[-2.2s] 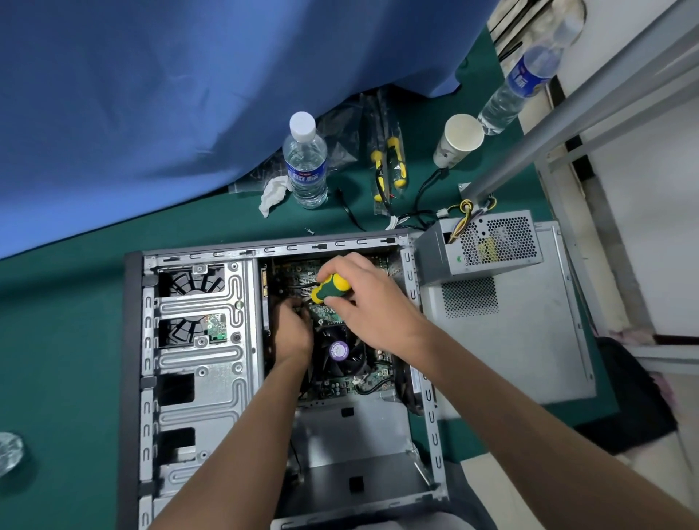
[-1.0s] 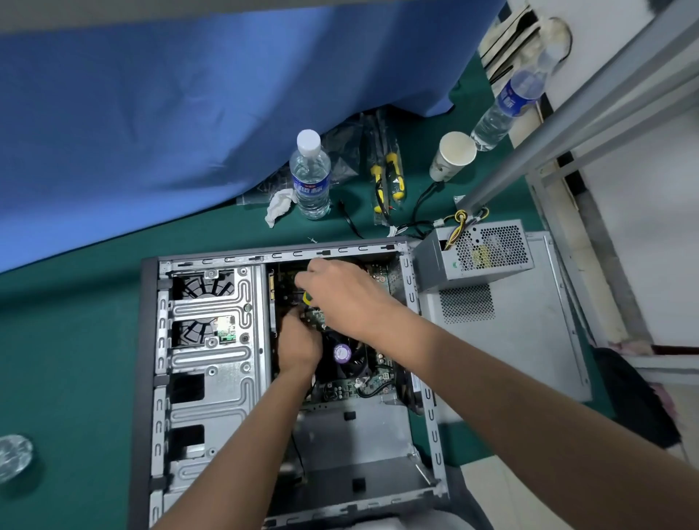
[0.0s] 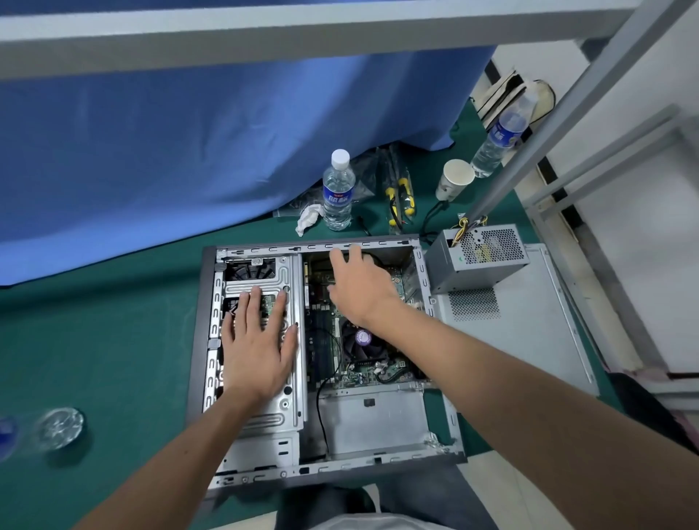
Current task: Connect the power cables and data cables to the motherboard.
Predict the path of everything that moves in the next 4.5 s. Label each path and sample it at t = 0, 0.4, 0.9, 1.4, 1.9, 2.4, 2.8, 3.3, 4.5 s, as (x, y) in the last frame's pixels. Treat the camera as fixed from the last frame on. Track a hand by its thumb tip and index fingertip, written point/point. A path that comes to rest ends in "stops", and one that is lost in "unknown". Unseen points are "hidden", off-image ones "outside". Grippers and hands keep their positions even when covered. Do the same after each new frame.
right hand: (335, 284)/(338, 260) (332, 280)/(339, 263) (347, 291)/(335, 270) (348, 278)/(325, 267) (347, 277)/(320, 263) (330, 277)/(322, 269) (338, 278)/(323, 270) (337, 281)/(322, 271) (322, 283)/(329, 257)

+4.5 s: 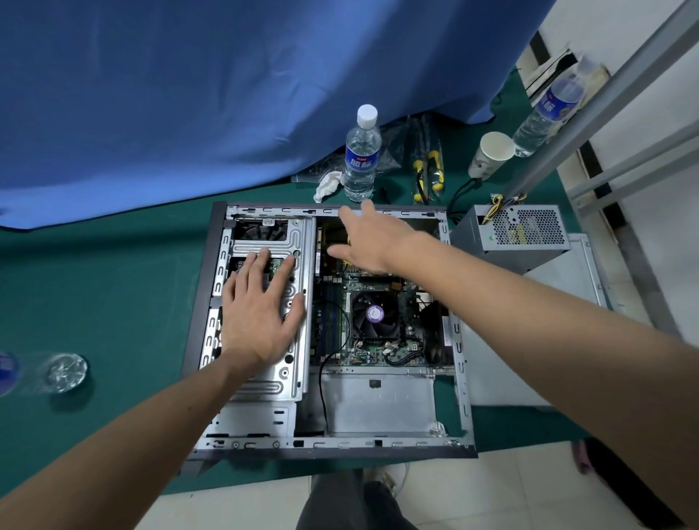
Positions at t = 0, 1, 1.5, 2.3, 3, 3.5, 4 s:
yellow and green screwdriver: hidden (346, 258) (342, 257) (355, 255) (378, 249) (446, 300) (504, 344)
left hand: (297, 293)/(287, 259) (298, 293)/(287, 257) (298, 292)/(287, 257) (298, 293)/(287, 257) (296, 296)/(286, 260) (298, 291)/(286, 257) (319, 288)/(284, 255)
right hand: (336, 248)/(346, 222) (328, 241)/(342, 223) (332, 239)/(340, 217) (357, 243)/(359, 225) (396, 245)/(407, 245) (471, 334)/(459, 315) (483, 356)/(489, 374)

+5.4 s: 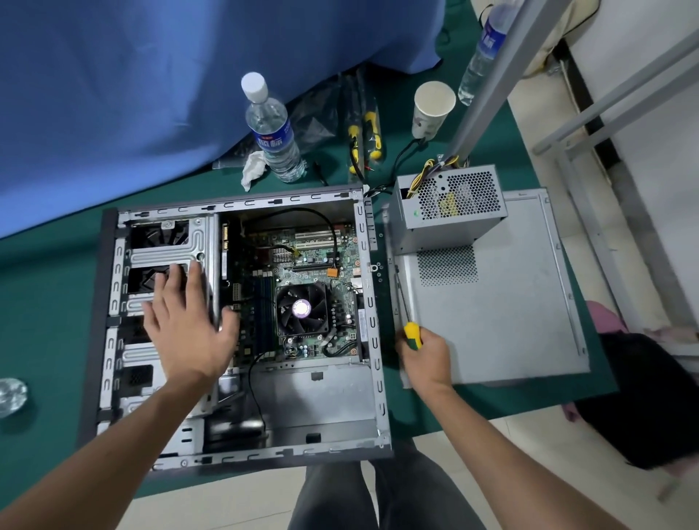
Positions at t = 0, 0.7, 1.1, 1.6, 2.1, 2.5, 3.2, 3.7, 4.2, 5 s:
yellow and green screwdriver: (412, 330) (407, 280) (293, 311) (294, 334) (288, 336) (296, 335) (343, 291) (347, 286) (349, 287) (334, 295)
left hand: (226, 307)/(188, 264) (235, 304)/(206, 266) (268, 353)/(270, 328) (262, 362)/(264, 365) (260, 367)/(268, 365) (268, 357)/(276, 352) (282, 269)/(286, 265) (281, 276)/(288, 275) (279, 280)/(289, 280) (246, 275)/(253, 278)
right hand: (396, 339)/(397, 344) (385, 287)/(384, 301) (271, 329)/(277, 338) (264, 351)/(274, 360) (260, 354)/(269, 362) (276, 347)/(281, 361) (330, 302)/(330, 308) (336, 297)/(334, 305) (336, 297)/(334, 303) (326, 308)/(324, 315)

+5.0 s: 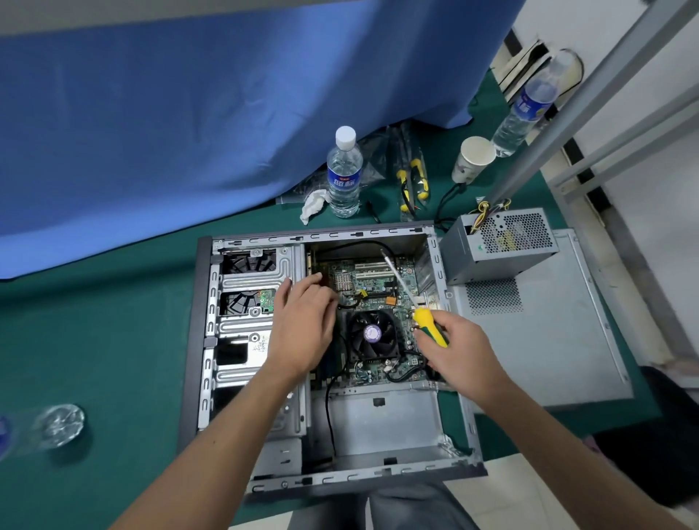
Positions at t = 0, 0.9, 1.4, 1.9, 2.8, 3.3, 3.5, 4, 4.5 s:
yellow and green screwdriver: (424, 318) (407, 327) (401, 324) (402, 311) (402, 286) (418, 265) (420, 245) (375, 262) (361, 257)
left hand: (333, 300)/(336, 303) (334, 302)/(338, 297) (330, 300)/(336, 294) (335, 305)/(340, 300) (331, 310)/(335, 306) (345, 289)/(344, 289) (356, 265)/(356, 261) (338, 276)/(337, 273) (334, 269)/(335, 266)
right hand: (416, 330)/(415, 337) (412, 335)/(404, 312) (408, 334)/(399, 312) (415, 323)/(393, 299) (415, 266)/(426, 266) (444, 263)/(440, 241) (438, 250)/(436, 227) (386, 272)/(383, 254) (371, 272)/(365, 255)

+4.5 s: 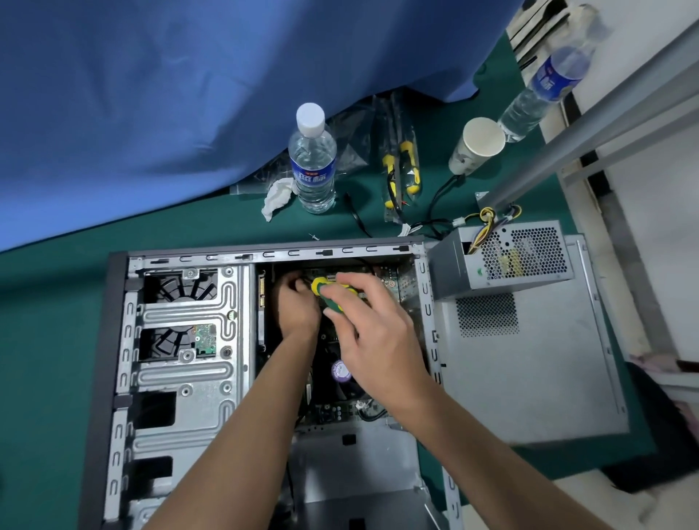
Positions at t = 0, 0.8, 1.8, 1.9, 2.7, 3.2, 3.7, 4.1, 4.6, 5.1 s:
yellow and green screwdriver: (325, 288) (318, 294) (321, 291) (322, 290) (301, 269) (298, 282) (297, 289) (298, 305) (299, 286) (295, 289)
left hand: (299, 281)/(302, 274) (301, 290)/(310, 292) (306, 284)/(307, 291) (306, 284)/(307, 290) (310, 289)/(309, 285) (241, 310)/(226, 270) stops
right hand: (339, 308)/(330, 286) (343, 320)/(317, 297) (338, 304)/(329, 287) (340, 304)/(330, 288) (300, 273)/(286, 247) (285, 276)/(289, 247) (289, 278)/(295, 248) (281, 277)/(274, 238) (289, 271)/(291, 248) (271, 268)/(292, 244)

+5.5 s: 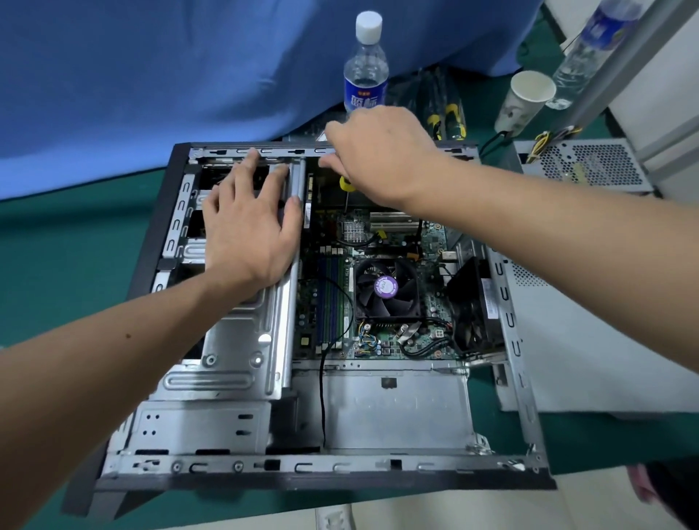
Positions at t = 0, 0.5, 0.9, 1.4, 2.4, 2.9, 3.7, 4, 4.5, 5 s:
yellow and green screwdriver: (346, 184) (347, 184) (348, 184) (349, 185) (351, 193) (352, 197) (350, 203) (347, 188) stops
right hand: (328, 154)/(349, 130) (333, 169)/(336, 138) (333, 165)/(331, 139) (354, 155)/(352, 148) (337, 161)/(344, 136) (347, 164)/(356, 136) (338, 162)/(349, 143) (328, 150)/(353, 135) (343, 152)/(348, 144) (337, 159)/(349, 152)

